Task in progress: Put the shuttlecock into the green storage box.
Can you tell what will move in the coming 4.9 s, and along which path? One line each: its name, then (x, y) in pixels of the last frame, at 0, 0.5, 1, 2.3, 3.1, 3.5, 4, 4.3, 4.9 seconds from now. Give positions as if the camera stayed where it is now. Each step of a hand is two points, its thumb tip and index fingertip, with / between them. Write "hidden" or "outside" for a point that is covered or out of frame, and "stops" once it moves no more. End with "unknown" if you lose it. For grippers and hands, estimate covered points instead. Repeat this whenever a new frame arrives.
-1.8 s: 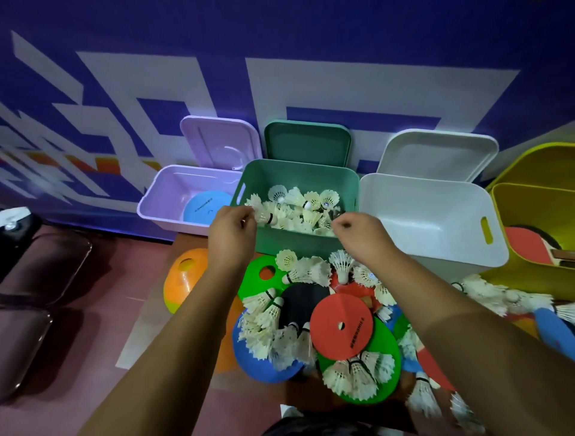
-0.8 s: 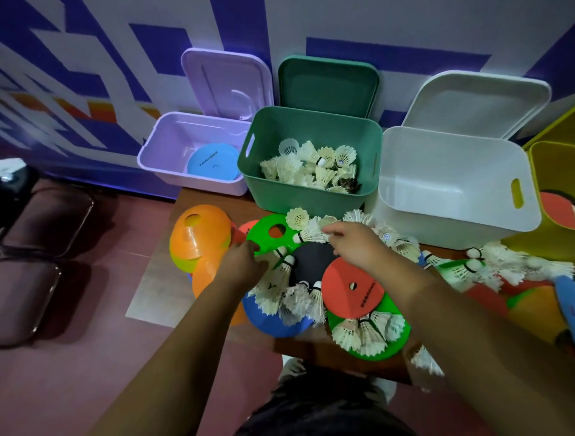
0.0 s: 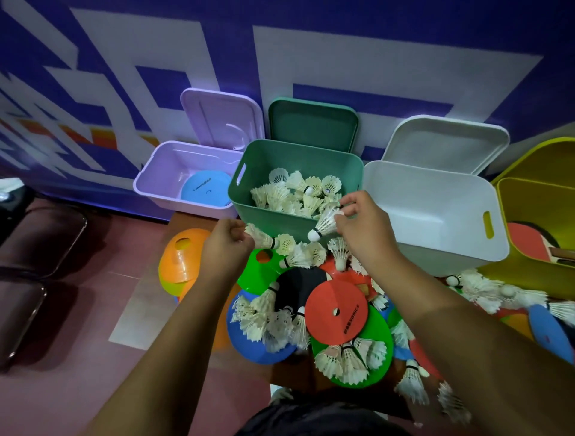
white shuttlecock: (261, 237) (259, 185) (256, 182) hidden hidden hidden hidden hidden hidden
white shuttlecock: (325, 223) (337, 168) (307, 184) (307, 184) (307, 184) (307, 184) (307, 184) (307, 184) hidden
white shuttlecock: (243, 310) (243, 310) (243, 310) (242, 306) (230, 279) (266, 214) (298, 189) hidden hidden
white shuttlecock: (279, 323) (279, 323) (279, 323) (262, 304) (284, 286) (302, 238) (354, 231) (345, 214) (323, 179)
left hand: (249, 239)/(244, 227) (247, 193)/(244, 182) (243, 190)/(244, 175) (235, 311)/(232, 304) (224, 276)/(224, 283) (255, 212)/(256, 216) (298, 183)/(294, 174) (287, 198)/(293, 196) (236, 218)/(242, 219)
right hand: (340, 215)/(340, 203) (341, 181)/(338, 168) (337, 201)/(328, 206) (269, 301)/(267, 300) (286, 276)/(283, 277) (316, 233)/(312, 230) (370, 226)/(367, 223) (360, 206)/(358, 203) (317, 188)/(312, 183)

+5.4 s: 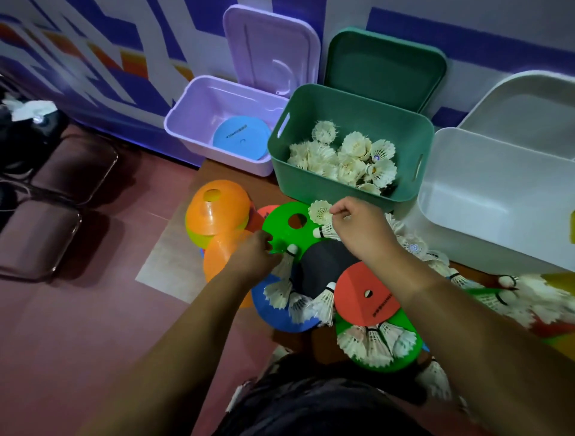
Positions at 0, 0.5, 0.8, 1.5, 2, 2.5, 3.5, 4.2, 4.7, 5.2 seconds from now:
white shuttlecock: (285, 263) (285, 260) (285, 260) (299, 187) (305, 125) (303, 138) stops
white shuttlecock: (328, 230) (328, 230) (327, 232) (406, 155) hidden hidden hidden hidden hidden hidden
white shuttlecock: (279, 292) (279, 292) (279, 292) (279, 292) (279, 292) (279, 292) (276, 295) (266, 246) (302, 159) (335, 124)
white shuttlecock: (300, 307) (300, 307) (300, 307) (300, 307) (300, 307) (300, 307) (300, 309) (297, 265) (347, 197) (392, 167)
white shuttlecock: (323, 305) (323, 305) (323, 305) (323, 305) (323, 305) (323, 305) (323, 305) (315, 285) (351, 256) (310, 247)
left hand: (280, 254)/(269, 239) (284, 265)/(274, 250) (290, 271)/(276, 261) (310, 200)/(299, 199) (313, 82)/(293, 107) (283, 203)/(284, 203) (265, 267)/(266, 276) (256, 242)/(256, 254) (295, 155)/(289, 173) (335, 119)/(334, 124)
right hand: (338, 216)/(329, 212) (342, 238)/(332, 224) (348, 230)/(337, 226) (427, 167)/(425, 152) (407, 201)/(395, 195) (363, 204)/(353, 201) (299, 304)/(301, 290) (310, 256)/(313, 264) (364, 202)/(367, 217) (411, 176)/(404, 186)

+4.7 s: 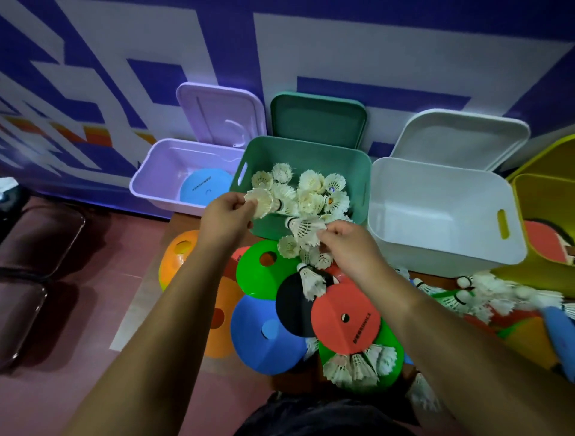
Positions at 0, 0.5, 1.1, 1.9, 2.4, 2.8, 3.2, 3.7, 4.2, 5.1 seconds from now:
white shuttlecock: (260, 202) (287, 162) hidden hidden hidden hidden hidden hidden hidden hidden
white shuttlecock: (305, 229) (339, 196) (308, 174) stops
white shuttlecock: (311, 282) (271, 281) (271, 281) (268, 308) (257, 292) (272, 227) (294, 191) hidden hidden hidden
white shuttlecock: (323, 257) (323, 257) (323, 257) (322, 254) (323, 251) (318, 246) (341, 225) (359, 164) (340, 180) (340, 180)
white shuttlecock: (288, 247) (288, 247) (288, 247) (288, 247) (288, 247) (288, 247) (288, 247) (288, 247) (289, 245) (279, 263)
left hand: (253, 200)/(250, 216) (285, 163)/(286, 167) (233, 225)/(243, 223) (268, 309)/(255, 317) (261, 296)/(246, 290) (273, 220)/(261, 221) (296, 197)/(287, 197) (269, 238)/(271, 242) (279, 252)/(281, 242) (273, 272)/(270, 272)
right hand: (320, 231)/(326, 245) (355, 203)/(352, 212) (313, 199)/(309, 189) (333, 261)/(324, 255) (339, 269)/(332, 259) (335, 255)/(329, 249) (364, 231)/(352, 228) (368, 175)/(367, 161) (368, 238)/(352, 236) (350, 257)/(353, 249)

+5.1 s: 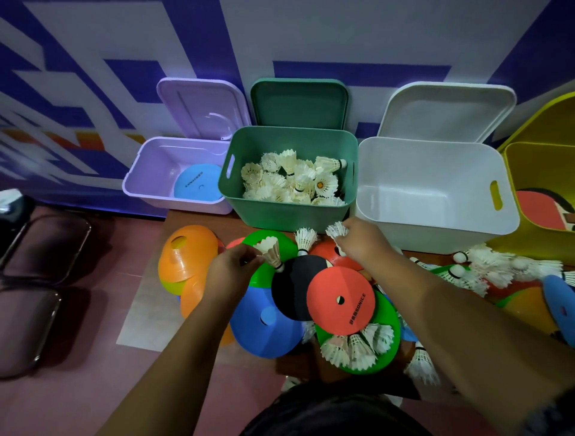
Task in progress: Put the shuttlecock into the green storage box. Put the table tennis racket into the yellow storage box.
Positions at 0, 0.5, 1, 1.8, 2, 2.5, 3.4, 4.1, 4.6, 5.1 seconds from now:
white shuttlecock: (270, 251) (279, 228) (297, 163) hidden hidden hidden hidden hidden hidden hidden
white shuttlecock: (338, 234) (340, 235) (351, 203) (284, 147) (259, 177) hidden hidden hidden hidden hidden
red flat disc: (341, 300) (341, 300) (341, 300) (341, 300) (341, 300) (341, 300) (339, 302) (257, 272) (204, 206) (197, 189)
black-faced table tennis racket: (295, 285) (295, 285) (295, 285) (295, 285) (295, 285) (295, 285) (295, 285) (306, 288) (274, 267) (268, 232)
left hand: (263, 260)/(260, 260) (274, 231)/(275, 234) (289, 175)/(288, 159) (218, 216)/(215, 208) (212, 218)/(208, 209) (248, 230)/(250, 227) (325, 288)/(316, 279) (238, 262)/(236, 258) (165, 195)/(169, 194) (191, 196)/(193, 193)
right hand: (340, 241)/(344, 232) (349, 243)/(351, 245) (356, 213)/(353, 215) (289, 157)/(284, 156) (265, 182)/(258, 167) (306, 197)/(296, 198) (364, 285)/(359, 270) (315, 273)/(313, 253) (279, 244)/(280, 245) (283, 209)/(281, 207)

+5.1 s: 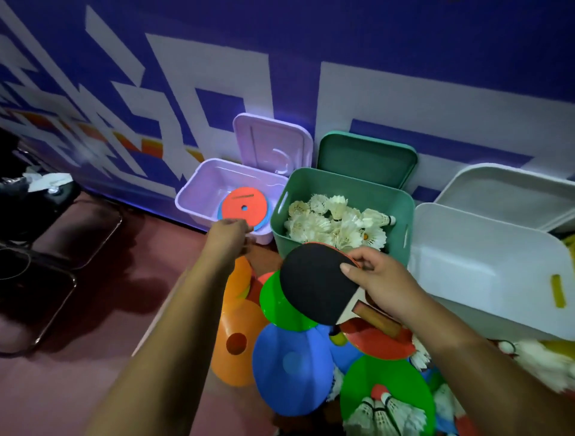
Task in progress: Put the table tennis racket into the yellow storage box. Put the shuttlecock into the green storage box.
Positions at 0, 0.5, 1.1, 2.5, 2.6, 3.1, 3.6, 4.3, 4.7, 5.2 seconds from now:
black-faced table tennis racket: (321, 284) (470, 284) outside outside stops
white shuttlecock: hidden hidden outside (563, 399) (556, 395) outside (491, 365) (405, 331) (410, 345) (421, 286)
white shuttlecock: (360, 419) (360, 419) (360, 419) (360, 419) (360, 419) (360, 419) (365, 418) (363, 432) (367, 428) (341, 323)
left hand: (248, 228)/(252, 226) (441, 250)/(450, 251) outside (475, 360)/(485, 362) (464, 367)/(473, 368) (408, 396)/(404, 388) (375, 424)/(351, 404) outside/(352, 407) (379, 421)/(350, 417) (352, 305)/(344, 315)
right hand: (342, 265)/(340, 262) (539, 294)/(527, 281) outside (533, 381)/(523, 366) (525, 378)/(522, 368) (561, 348)/(563, 351) (476, 356)/(483, 354) (402, 328)/(410, 328) (406, 340)/(409, 334) (410, 296)/(414, 295)

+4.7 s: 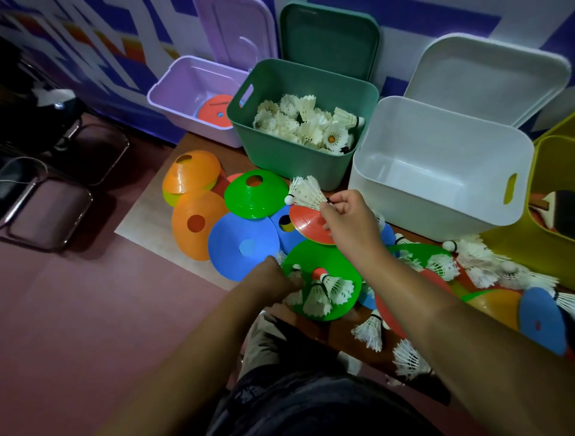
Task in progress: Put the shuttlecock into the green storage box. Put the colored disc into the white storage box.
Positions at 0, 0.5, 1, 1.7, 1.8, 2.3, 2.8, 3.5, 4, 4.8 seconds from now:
white shuttlecock: (311, 193) (323, 134) (266, 100) hidden hidden hidden hidden hidden hidden hidden
white shuttlecock: (294, 288) (266, 187) (238, 126) (257, 110) hidden hidden hidden hidden hidden hidden
orange disc cone: (197, 223) (197, 223) (197, 223) (197, 223) (197, 223) (197, 223) (195, 219) (186, 217) (170, 170) (364, 97)
green disc cone: (256, 193) (256, 193) (256, 193) (256, 193) (256, 193) (256, 193) (253, 191) (246, 192) (248, 169) (437, 135)
left hand: (301, 281)/(279, 278) (274, 168)/(271, 183) (236, 101)/(243, 122) (241, 101)/(251, 122) (235, 119)/(245, 136) (217, 183)/(220, 190) (183, 221)/(188, 212) (181, 223)/(180, 218) (172, 182)/(168, 182) (352, 94)/(338, 116)
right hand: (322, 203)/(328, 201) (328, 159)/(336, 163) (290, 119)/(286, 133) (314, 144)/(302, 146) (311, 151)/(300, 153) (285, 184)/(283, 195) (253, 192)/(248, 187) (237, 195)/(248, 189) (239, 173)/(252, 174) (434, 138)/(447, 151)

